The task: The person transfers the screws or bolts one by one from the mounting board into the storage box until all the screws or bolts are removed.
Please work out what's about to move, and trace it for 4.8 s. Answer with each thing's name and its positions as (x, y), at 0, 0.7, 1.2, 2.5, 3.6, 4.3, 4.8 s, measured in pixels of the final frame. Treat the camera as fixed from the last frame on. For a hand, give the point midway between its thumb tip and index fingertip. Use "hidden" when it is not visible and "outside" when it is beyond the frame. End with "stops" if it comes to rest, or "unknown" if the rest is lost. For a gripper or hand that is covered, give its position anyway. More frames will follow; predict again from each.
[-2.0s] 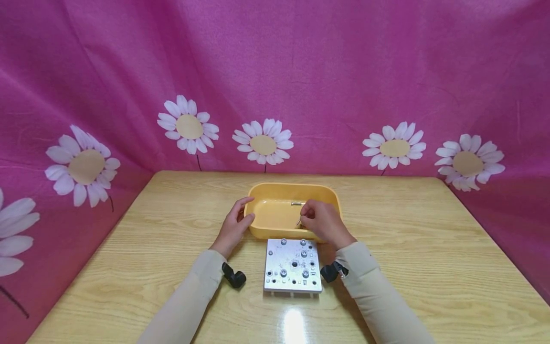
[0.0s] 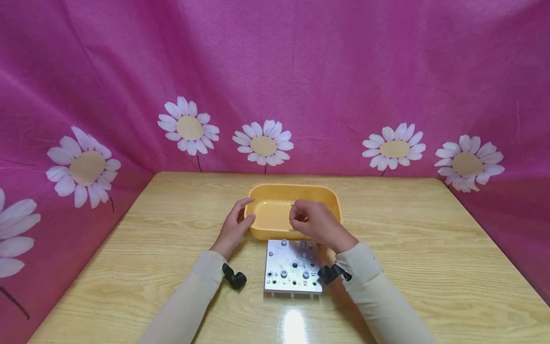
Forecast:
small silver screw: (271, 254) (271, 254) (270, 253) hidden hidden hidden (277, 237)
right hand: (294, 220) (275, 246) (273, 252) (276, 251) (276, 246) (276, 242) (283, 230)

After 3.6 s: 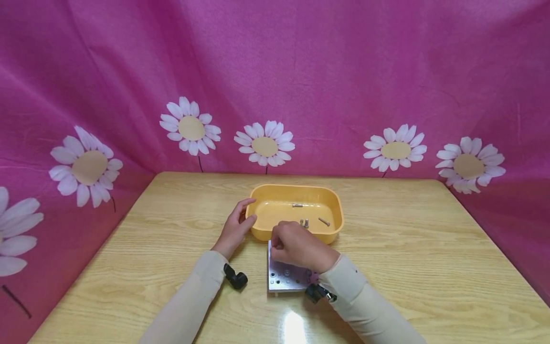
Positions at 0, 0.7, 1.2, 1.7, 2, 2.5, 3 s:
small silver screw: hidden hidden (279, 237) (294, 229) (303, 228) (310, 221) (309, 224)
right hand: (277, 246) (278, 243) (285, 231) (301, 221) (308, 220) (319, 215) (319, 210)

